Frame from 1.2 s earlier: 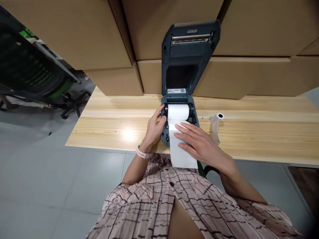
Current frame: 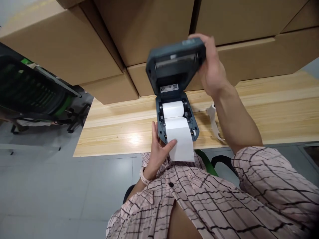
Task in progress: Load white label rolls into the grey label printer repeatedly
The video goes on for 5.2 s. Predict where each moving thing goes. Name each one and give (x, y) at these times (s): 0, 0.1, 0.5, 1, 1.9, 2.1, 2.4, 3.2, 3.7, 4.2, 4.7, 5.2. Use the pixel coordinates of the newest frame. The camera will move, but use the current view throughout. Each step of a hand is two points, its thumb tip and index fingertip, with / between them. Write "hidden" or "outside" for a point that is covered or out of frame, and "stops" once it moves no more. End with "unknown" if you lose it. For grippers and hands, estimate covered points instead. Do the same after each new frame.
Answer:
grey label printer: (173, 100) (176, 108) (177, 115) (176, 115) (175, 115) (175, 115) (175, 115) (176, 112) (174, 99) (171, 95) stops
wide white label roll: (173, 110) (173, 110) (173, 110) (173, 110) (173, 110) (173, 110) (173, 110) (173, 110) (173, 110) (173, 110) (172, 109) (212, 89)
left hand: (176, 140)/(152, 120) (175, 142)/(149, 120) (166, 126)/(153, 112) (166, 130)/(156, 116) (159, 144)/(161, 150) (151, 136)/(154, 139) (154, 130)/(154, 123) (166, 141)/(165, 111) (137, 81)/(136, 61) (162, 116)/(154, 105) (160, 118)/(159, 105) (160, 118)/(158, 104)
right hand: (212, 33)/(185, 39) (208, 76)/(185, 73) (192, 126)/(193, 103) (192, 126)/(195, 103) (187, 129)/(177, 126) (185, 123)/(177, 126) (186, 124)/(178, 124) (211, 126)/(198, 107) (206, 70)/(198, 43) (176, 56)/(196, 19) (171, 118)/(162, 103) (210, 98)/(208, 63)

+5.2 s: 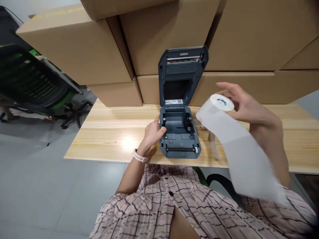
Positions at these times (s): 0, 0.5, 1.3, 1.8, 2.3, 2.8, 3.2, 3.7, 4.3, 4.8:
wide white label roll: (217, 110) (199, 108) stops
narrow white label roll: (220, 127) (220, 127) (251, 136) (174, 129) (173, 130) (174, 130) (174, 130) (175, 130) (176, 130) (179, 130)
left hand: (163, 129)/(162, 114) (163, 129)/(162, 114) (163, 129)/(162, 114) (163, 128)/(161, 115) (165, 126)/(161, 115) (167, 125)/(161, 115) (167, 124)/(162, 115) (167, 125)/(161, 115) (163, 124)/(159, 114) (179, 144)/(181, 136)
right hand: (214, 117)/(215, 85) (194, 113)/(195, 95) (261, 138)/(215, 137) (172, 133)/(167, 126) (174, 133)/(166, 127) (175, 130)/(168, 130) (175, 130)/(170, 132) (176, 130)/(171, 132) (179, 126)/(169, 129) (185, 126)/(169, 128)

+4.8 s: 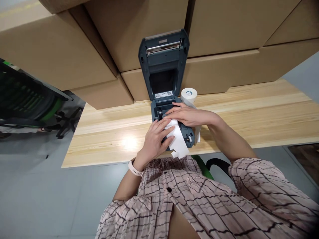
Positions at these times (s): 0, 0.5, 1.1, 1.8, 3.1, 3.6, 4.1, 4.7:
grey label printer: (167, 100) (167, 100) (167, 100) (167, 100) (167, 100) (171, 121) stops
left hand: (174, 137)/(175, 128) (172, 138)/(175, 129) (171, 139)/(175, 130) (171, 140)/(174, 132) (184, 165)/(186, 149) (148, 145)/(143, 128) (165, 135)/(150, 116) (175, 152)/(181, 151)
right hand: (177, 118)/(162, 122) (174, 116)/(169, 117) (179, 116)/(172, 117) (179, 116)/(173, 117) (180, 39)/(161, 34) (185, 135)/(177, 118) (186, 137)/(173, 127) (182, 134)/(173, 129)

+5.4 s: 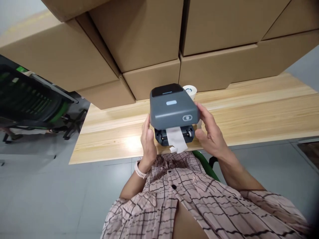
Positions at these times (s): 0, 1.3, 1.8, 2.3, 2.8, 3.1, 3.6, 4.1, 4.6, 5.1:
grey label printer: (173, 113) (168, 99) stops
wide white label roll: (190, 92) (190, 92) (190, 92) (190, 92) (200, 82) (169, 111) stops
narrow white label roll: hidden (168, 119) (215, 102) (204, 108) stops
left hand: (149, 130)/(150, 115) (156, 119)/(153, 102) (155, 119)/(154, 105) (155, 120)/(154, 104) (156, 120)/(154, 103) (156, 119)/(153, 103) (156, 120)/(154, 105) (157, 118)/(154, 107) (157, 118)/(153, 108) (165, 125)/(148, 110)
right hand: (194, 132)/(197, 103) (166, 120)/(157, 117) (212, 108)/(209, 98) (200, 101)/(195, 86) (196, 79)/(183, 91) (168, 120)/(164, 111) (162, 123)/(160, 112) (173, 144)/(166, 135) (173, 146)/(164, 137) (182, 138)/(171, 132)

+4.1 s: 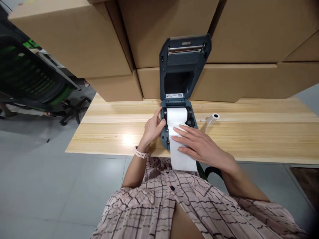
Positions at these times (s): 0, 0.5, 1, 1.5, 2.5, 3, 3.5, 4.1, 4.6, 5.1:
grey label printer: (178, 102) (177, 101) (178, 101) (180, 104) (180, 123) (181, 122) (180, 122) (180, 122) (181, 121) (183, 109)
left hand: (164, 120)/(162, 108) (163, 119)/(161, 108) (172, 128)/(156, 110) (174, 145)/(153, 122) (168, 131)/(158, 114) (183, 161)/(181, 170) (159, 150)/(163, 159) (159, 137)/(156, 125) (170, 146)/(159, 124) (157, 109)/(150, 92)
right hand: (178, 148)/(172, 138) (177, 150)/(169, 140) (191, 145)/(179, 136) (240, 35)/(196, 53) (191, 130)/(198, 110) (192, 130)/(193, 114) (193, 136)/(179, 131) (190, 136)/(184, 127) (205, 138)/(199, 121) (212, 103)/(213, 72)

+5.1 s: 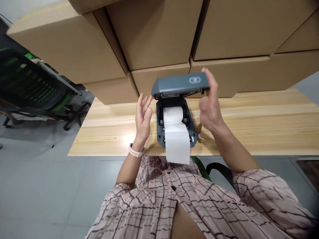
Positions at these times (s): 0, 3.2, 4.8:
grey label printer: (175, 108) (173, 101) (173, 100)
left hand: (150, 109)/(144, 93) (161, 122)/(160, 107) (165, 120)/(156, 107)
right hand: (201, 100)/(202, 70) (170, 124)/(164, 118) (174, 144)/(165, 138)

